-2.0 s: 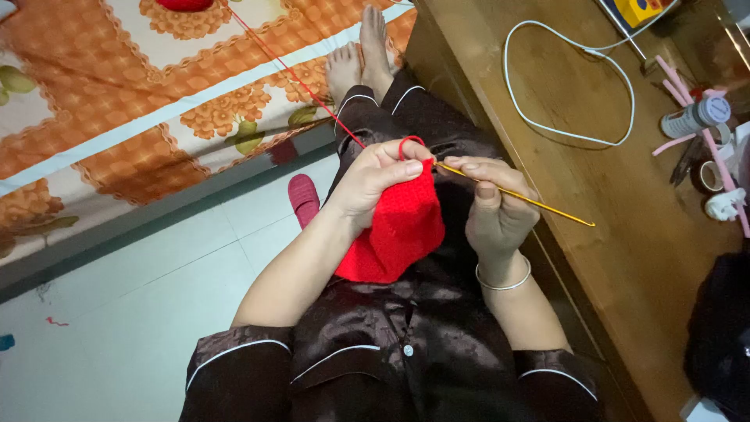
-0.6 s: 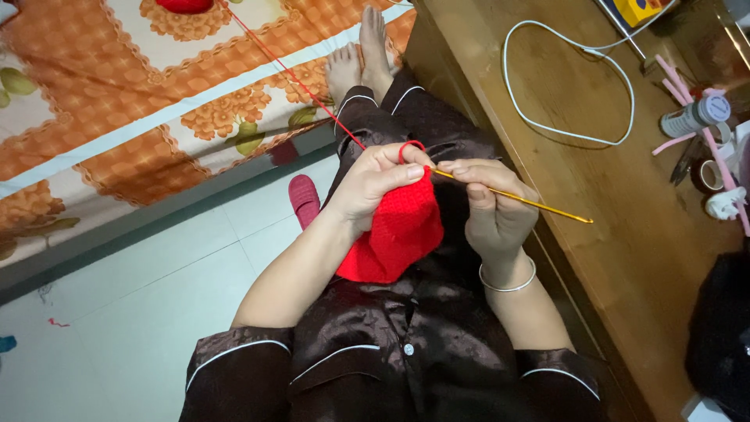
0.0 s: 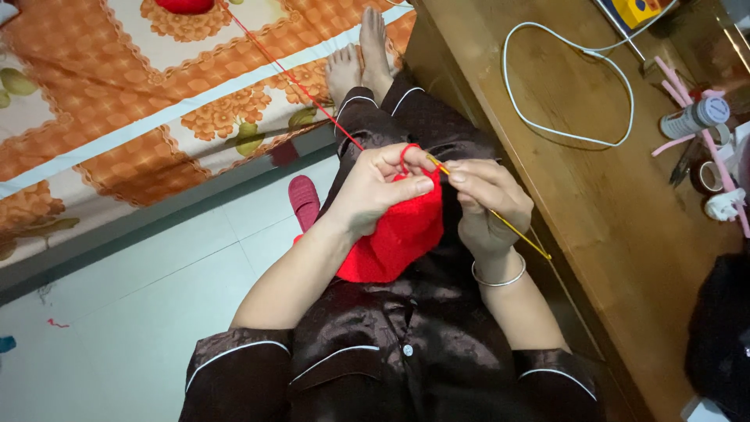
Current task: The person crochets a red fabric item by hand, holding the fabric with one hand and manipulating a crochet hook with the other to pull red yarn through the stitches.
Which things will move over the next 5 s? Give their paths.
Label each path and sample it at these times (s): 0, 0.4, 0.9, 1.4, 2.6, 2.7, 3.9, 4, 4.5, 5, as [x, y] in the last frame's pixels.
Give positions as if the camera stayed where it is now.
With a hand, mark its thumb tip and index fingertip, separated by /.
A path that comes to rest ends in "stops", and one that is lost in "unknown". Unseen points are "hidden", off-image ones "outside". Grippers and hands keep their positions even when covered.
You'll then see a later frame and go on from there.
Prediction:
red crocheted fabric: [398, 232] [397, 235] [392, 239] [383, 243] [384, 240] [384, 241] [402, 235] [400, 233] [395, 237] [363, 225]
gold crochet hook: [489, 207] [510, 201] [494, 206] [500, 191] [520, 177] [520, 176] [485, 215] [500, 214] [518, 178] [496, 175]
left hand: [433, 186]/[434, 166] [438, 191]/[438, 150] [452, 200]/[449, 129] [454, 208]/[458, 131] [436, 203]/[444, 135] [436, 204]/[443, 137] [436, 187]/[436, 129] [434, 186]/[433, 127] [441, 195]/[445, 141] [449, 192]/[459, 178]
right hand: [459, 195]/[451, 180] [484, 193]/[470, 183] [459, 194]/[456, 190] [448, 188]/[450, 183] [465, 185]/[467, 180] [466, 184]/[468, 179] [441, 190]/[449, 185] [453, 190]/[455, 191] [474, 183]/[471, 180] [473, 166]/[469, 158]

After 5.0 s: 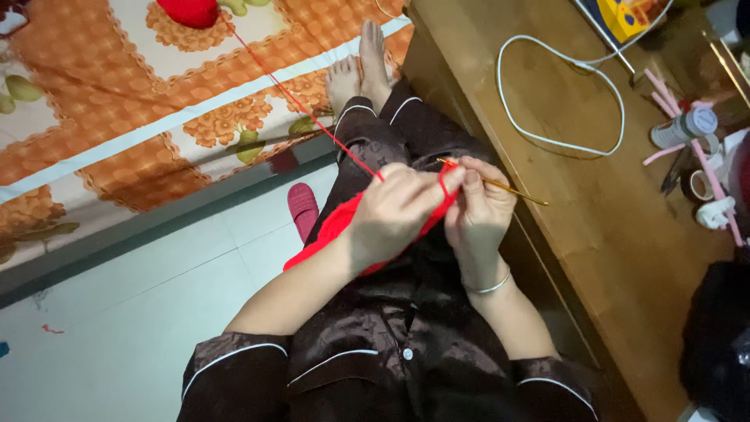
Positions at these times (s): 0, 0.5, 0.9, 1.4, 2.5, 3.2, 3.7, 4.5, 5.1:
red crocheted fabric: [363, 229] [400, 235] [396, 240] [390, 242] [389, 245] [388, 244] [387, 245] [399, 236] [400, 240]
gold crochet hook: [493, 182] [496, 187] [502, 197] [526, 202] [511, 187] [521, 181] [517, 193] [525, 222] [500, 195]
left hand: [447, 197]/[457, 183] [440, 194]/[433, 141] [454, 202]/[448, 140] [451, 204]/[454, 143] [455, 204]/[457, 156] [432, 198]/[446, 152] [439, 195]/[449, 148] [433, 196]/[443, 160] [443, 192]/[452, 162]
right hand: [470, 172]/[466, 165] [481, 184]/[477, 176] [465, 192]/[468, 183] [481, 198]/[474, 194] [465, 188]/[458, 183] [470, 186]/[462, 184] [461, 190]/[455, 183] [476, 205]/[472, 202] [464, 188]/[462, 181]

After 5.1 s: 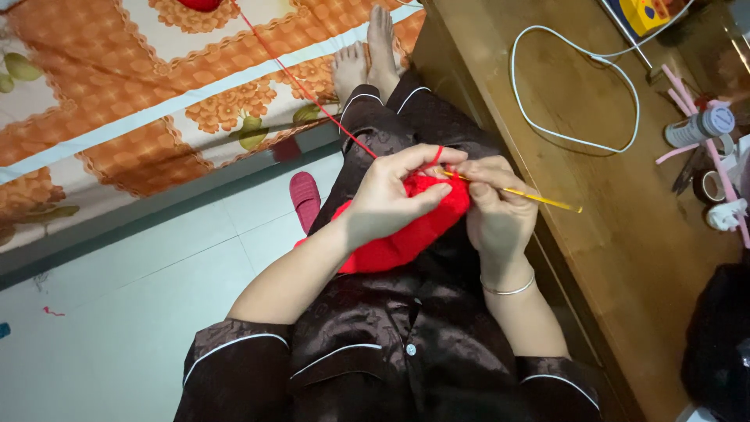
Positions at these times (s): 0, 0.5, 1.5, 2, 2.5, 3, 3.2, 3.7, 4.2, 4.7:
gold crochet hook: [511, 191] [502, 171] [535, 190] [541, 179] [517, 186] [525, 174] [530, 174] [530, 195] [487, 227] [544, 200]
left hand: [452, 186]/[463, 155] [442, 187]/[450, 185] [449, 196]/[456, 158] [446, 203]/[460, 170] [467, 201]/[473, 159] [440, 194]/[458, 156] [440, 193]/[458, 155] [444, 195]/[457, 156] [449, 191]/[457, 143] [444, 188]/[459, 160]
right hand: [474, 183]/[472, 175] [484, 166]/[476, 155] [496, 187]/[485, 179] [508, 182]/[488, 177] [468, 183]/[467, 174] [482, 180]/[478, 170] [486, 179]/[481, 169] [479, 185]/[470, 177] [455, 186]/[458, 193] [511, 197]/[500, 185]

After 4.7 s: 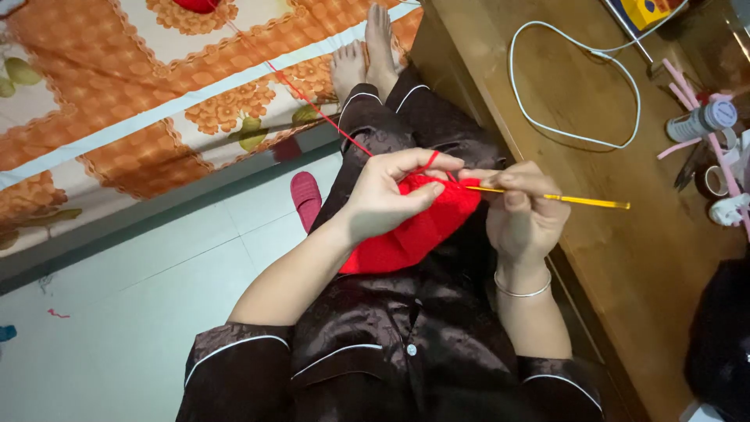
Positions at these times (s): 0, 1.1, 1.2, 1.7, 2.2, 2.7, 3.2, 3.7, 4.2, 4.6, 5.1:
red crocheted fabric: [412, 231] [413, 230] [411, 231] [412, 227] [410, 233] [403, 237] [395, 240] [394, 240] [395, 239] [401, 235] [403, 233]
gold crochet hook: [545, 197] [514, 193] [514, 202] [505, 184] [525, 190] [537, 193] [541, 186] [540, 201] [522, 178] [515, 185] [532, 174]
left hand: [444, 186]/[458, 158] [428, 176]/[453, 151] [430, 183]/[457, 156] [438, 166]/[444, 128] [454, 195]/[455, 137] [447, 200]/[460, 144] [439, 207]/[466, 161] [436, 206]/[464, 160] [451, 197]/[466, 151] [453, 201]/[458, 146] [441, 192]/[454, 143]
right hand: [511, 194]/[500, 182] [475, 181]/[466, 174] [471, 181]/[466, 174] [486, 181]/[473, 169] [498, 189]/[478, 176] [506, 193]/[486, 190] [517, 188]/[492, 190] [499, 199]/[480, 198] [508, 179]/[482, 185] [483, 182]/[471, 179] [503, 178]/[486, 173]

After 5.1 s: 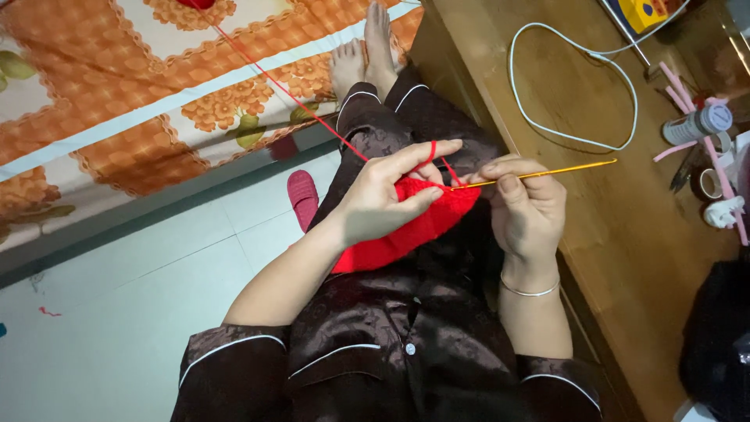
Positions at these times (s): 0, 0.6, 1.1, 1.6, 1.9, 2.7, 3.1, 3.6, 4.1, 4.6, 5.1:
gold crochet hook: [533, 175] [539, 189] [505, 218] [509, 233] [534, 217] [519, 193] [505, 169] [513, 181] [498, 171] [524, 188] [539, 187]
left hand: [442, 191]/[456, 142] [442, 189]/[457, 141] [441, 182]/[451, 129] [440, 187]/[451, 135] [437, 184]/[450, 138] [447, 179]/[457, 167] [428, 171]/[446, 170] [434, 178]/[447, 153] [412, 153]/[428, 139] [455, 189]/[451, 126] [447, 192]/[461, 136]
right hand: [505, 178]/[488, 173] [488, 185]/[477, 182] [465, 194]/[460, 185] [468, 212]/[468, 208] [502, 207]/[490, 202] [489, 177]/[482, 167] [498, 166]/[486, 153] [492, 175]/[480, 165] [495, 170]/[481, 162] [494, 183]/[484, 167] [511, 187]/[489, 181]

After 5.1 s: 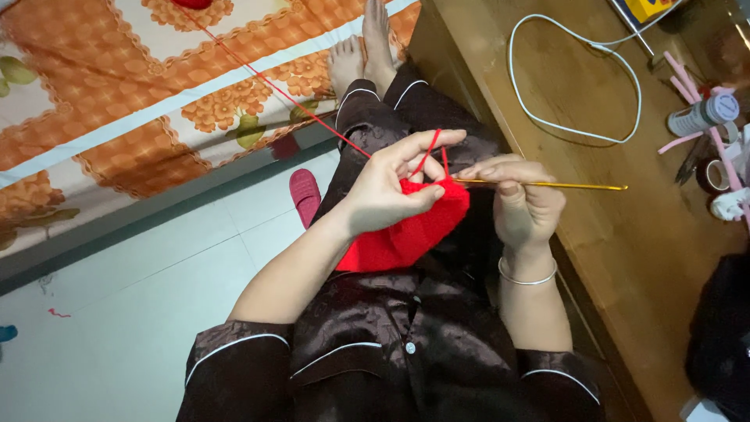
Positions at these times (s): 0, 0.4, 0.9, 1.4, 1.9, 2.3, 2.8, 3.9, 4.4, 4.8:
red crocheted fabric: [405, 231] [402, 232] [402, 231] [392, 224] [365, 213] [352, 217] [390, 213] [407, 190] [393, 180] [394, 183]
gold crochet hook: [539, 184] [521, 161] [499, 177] [495, 171] [434, 138] [438, 146] [469, 161] [491, 136] [491, 119] [502, 128]
left hand: [446, 190]/[459, 133] [451, 189]/[469, 140] [463, 199]/[464, 130] [426, 169]/[439, 120] [390, 134]/[397, 101] [391, 143]/[402, 109] [422, 150]/[438, 117] [466, 143]/[472, 92] [415, 148]/[418, 82] [413, 156]/[425, 76]
right hand: [510, 185]/[488, 179] [506, 162]/[488, 168] [471, 175]/[464, 173] [446, 175]/[443, 150] [405, 155]/[413, 144] [376, 199]/[371, 176] [439, 180]/[456, 144] [466, 133]/[465, 125] [469, 119]/[469, 113] [474, 119]/[478, 119]

